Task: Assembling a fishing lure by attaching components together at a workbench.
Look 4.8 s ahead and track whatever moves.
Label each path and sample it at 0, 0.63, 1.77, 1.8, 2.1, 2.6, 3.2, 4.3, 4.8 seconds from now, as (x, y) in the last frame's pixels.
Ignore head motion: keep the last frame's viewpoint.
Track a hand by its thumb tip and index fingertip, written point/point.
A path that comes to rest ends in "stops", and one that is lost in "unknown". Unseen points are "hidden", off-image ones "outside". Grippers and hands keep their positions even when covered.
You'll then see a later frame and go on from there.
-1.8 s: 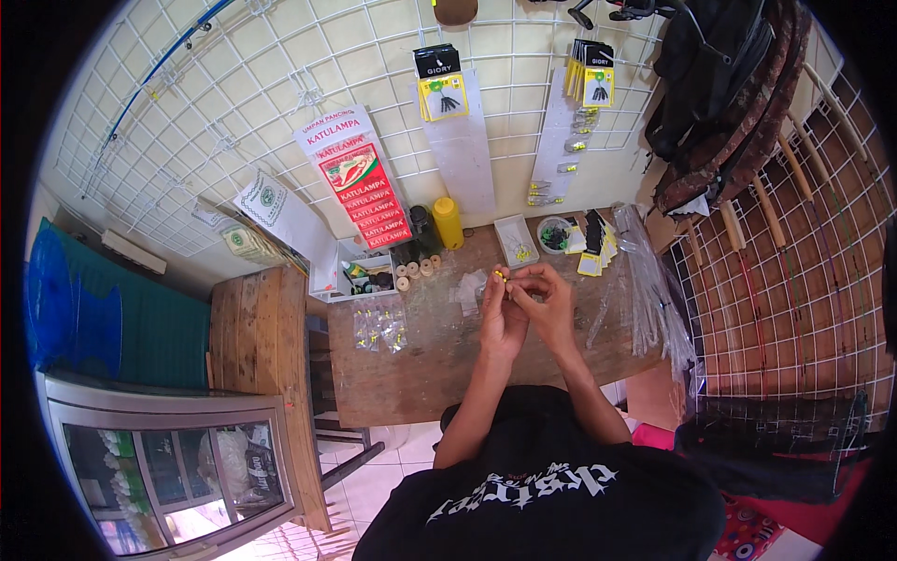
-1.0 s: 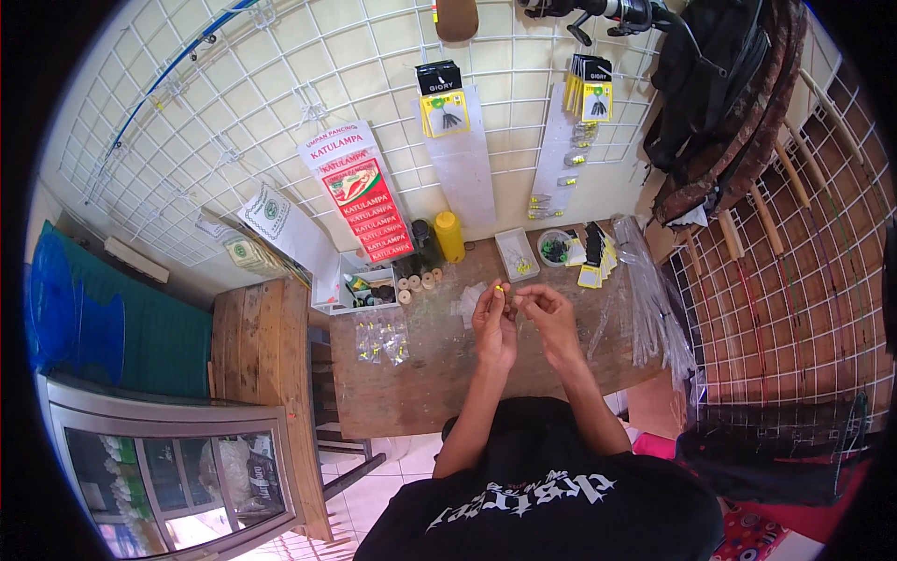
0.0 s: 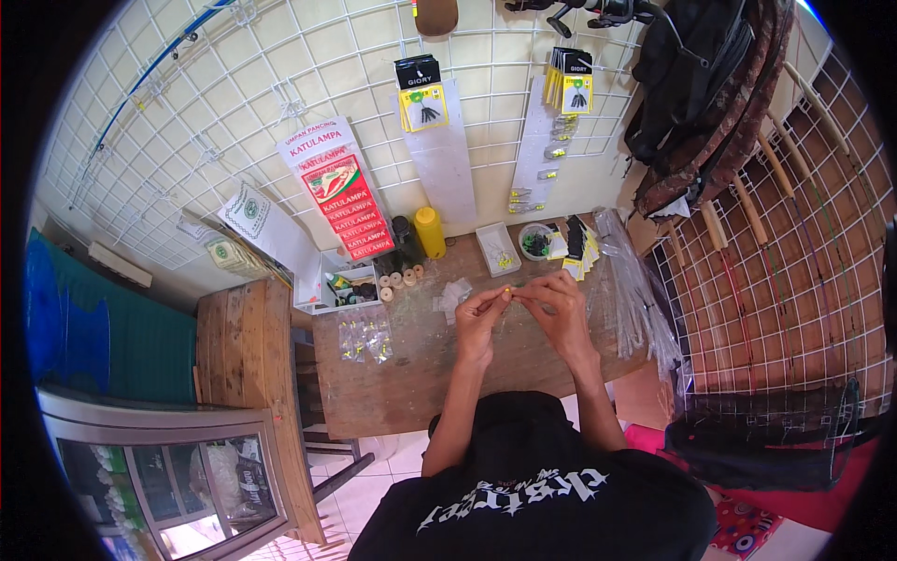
small yellow fishing lure with wire: (509, 292) (509, 293) (497, 289) (497, 289) (497, 290) (496, 289) (506, 289) (488, 286) (478, 286)
left hand: (506, 297)/(506, 287) (507, 298)/(508, 288) (491, 293)/(493, 284) (491, 293)/(493, 284) (490, 293)/(494, 284) (490, 293)/(491, 283) (503, 294)/(501, 283) (480, 291)/(480, 281) (473, 290)/(473, 282)
right hand: (523, 302)/(521, 289) (525, 304)/(526, 292) (505, 307)/(509, 300) (505, 307)/(508, 300) (507, 309)/(506, 302) (503, 307)/(505, 303) (498, 314)/(509, 296) (499, 304)/(499, 296) (505, 298)/(510, 288)

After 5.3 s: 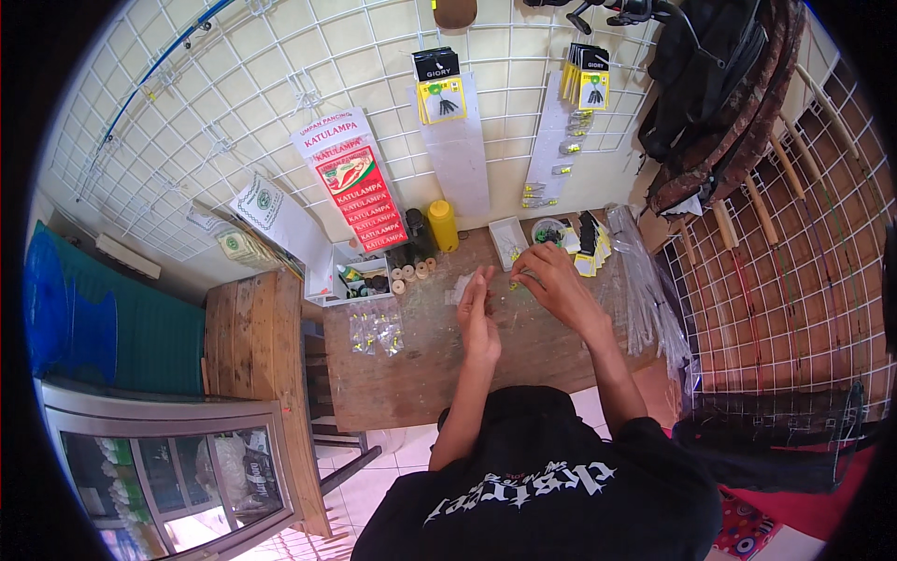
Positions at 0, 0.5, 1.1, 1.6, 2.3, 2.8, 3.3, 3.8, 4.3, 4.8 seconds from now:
small yellow fishing lure with wire: (513, 283) (511, 284) (515, 288) (526, 322) (545, 359) (549, 356) (555, 345) (550, 341) (555, 311) (542, 313)
left hand: (481, 280)/(480, 267) (510, 290)/(507, 276) (514, 303)/(512, 291) (508, 339)/(504, 331) (524, 371)/(522, 367) (534, 379)/(530, 374) (531, 355)/(529, 350) (529, 335)/(524, 334) (528, 331)/(528, 333) (536, 357)/(532, 354)
right hand: (523, 277)/(524, 269) (521, 281)/(522, 274) (522, 281)/(523, 273) (535, 322)/(538, 315) (549, 360)/(553, 356) (553, 356)/(558, 357) (556, 344)/(558, 341) (555, 345)/(555, 339) (559, 310)/(559, 307) (549, 311)/(552, 315)

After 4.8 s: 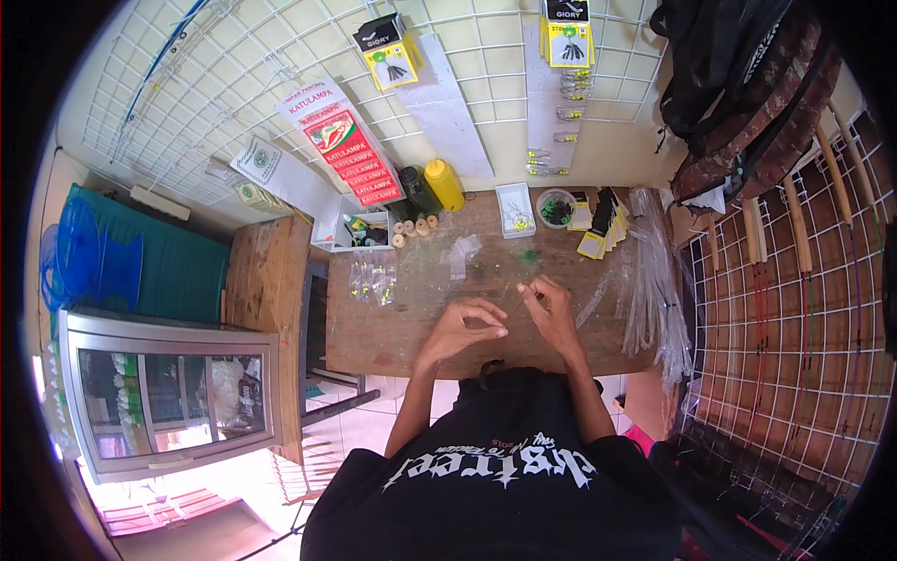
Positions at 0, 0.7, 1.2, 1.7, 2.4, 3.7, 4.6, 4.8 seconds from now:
small yellow fishing lure with wire: (520, 289) (508, 308) (507, 315) (508, 323) (503, 316) (499, 330) (503, 348) (504, 351)
left hand: (502, 333)/(501, 330) (499, 307)/(502, 301) (503, 320)/(504, 319) (505, 325)/(505, 321) (502, 317)/(498, 313) (469, 329)/(457, 309) (494, 352)/(493, 347) (497, 353)/(493, 348)
right hand: (527, 288)/(532, 292) (514, 306)/(513, 303) (511, 321)/(507, 314) (514, 324)/(512, 318) (504, 324)/(503, 320) (506, 333)/(506, 330) (511, 349)/(511, 342) (513, 349)/(513, 342)

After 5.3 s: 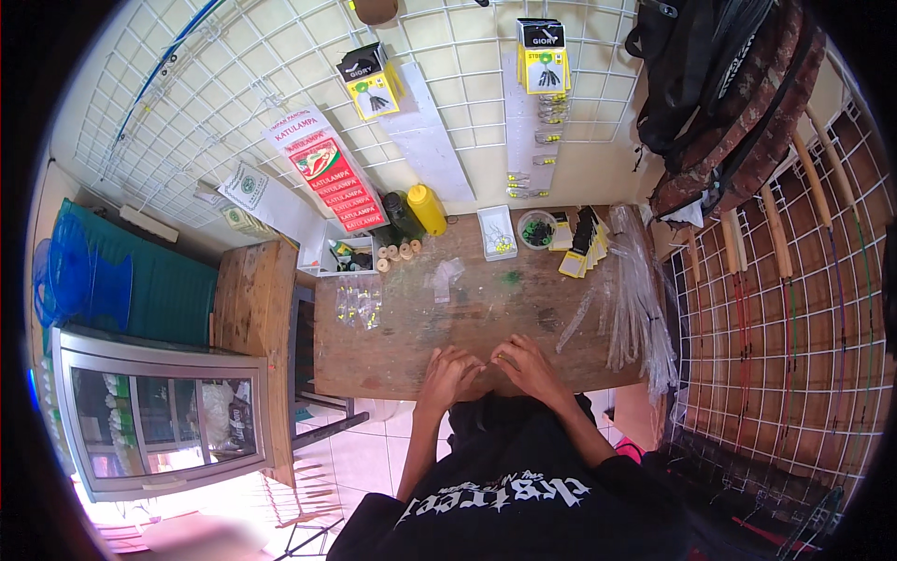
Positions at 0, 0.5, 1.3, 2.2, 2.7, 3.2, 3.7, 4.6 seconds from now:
small yellow fishing lure with wire: (488, 366) (484, 351) (474, 296) (462, 288) (464, 295) (457, 293) (456, 289) (445, 285)
left hand: (482, 370)/(477, 365) (474, 353)/(470, 352) (464, 304)/(461, 303) (458, 286)/(453, 281) (454, 282)/(450, 280) (450, 278)/(445, 279) (447, 271)/(440, 269) (435, 278)/(430, 279)
right hand: (499, 363)/(500, 357) (492, 350)/(493, 345) (484, 299)/(480, 287) (466, 287)/(467, 275) (457, 295)/(452, 286) (455, 288)/(457, 282) (453, 282)/(450, 281) (451, 291)/(453, 283)

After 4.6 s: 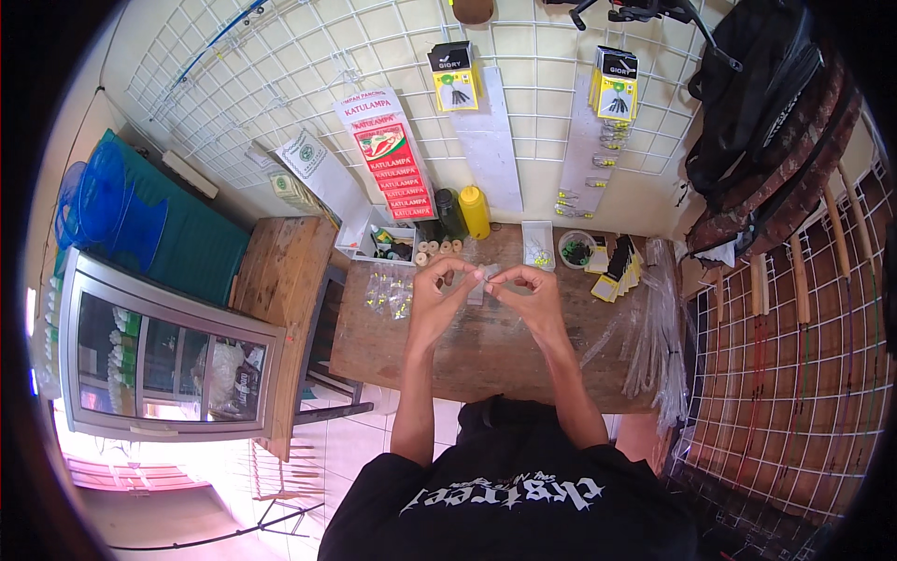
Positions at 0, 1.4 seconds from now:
left hand: (479, 276)/(473, 276) (494, 305)/(496, 290)

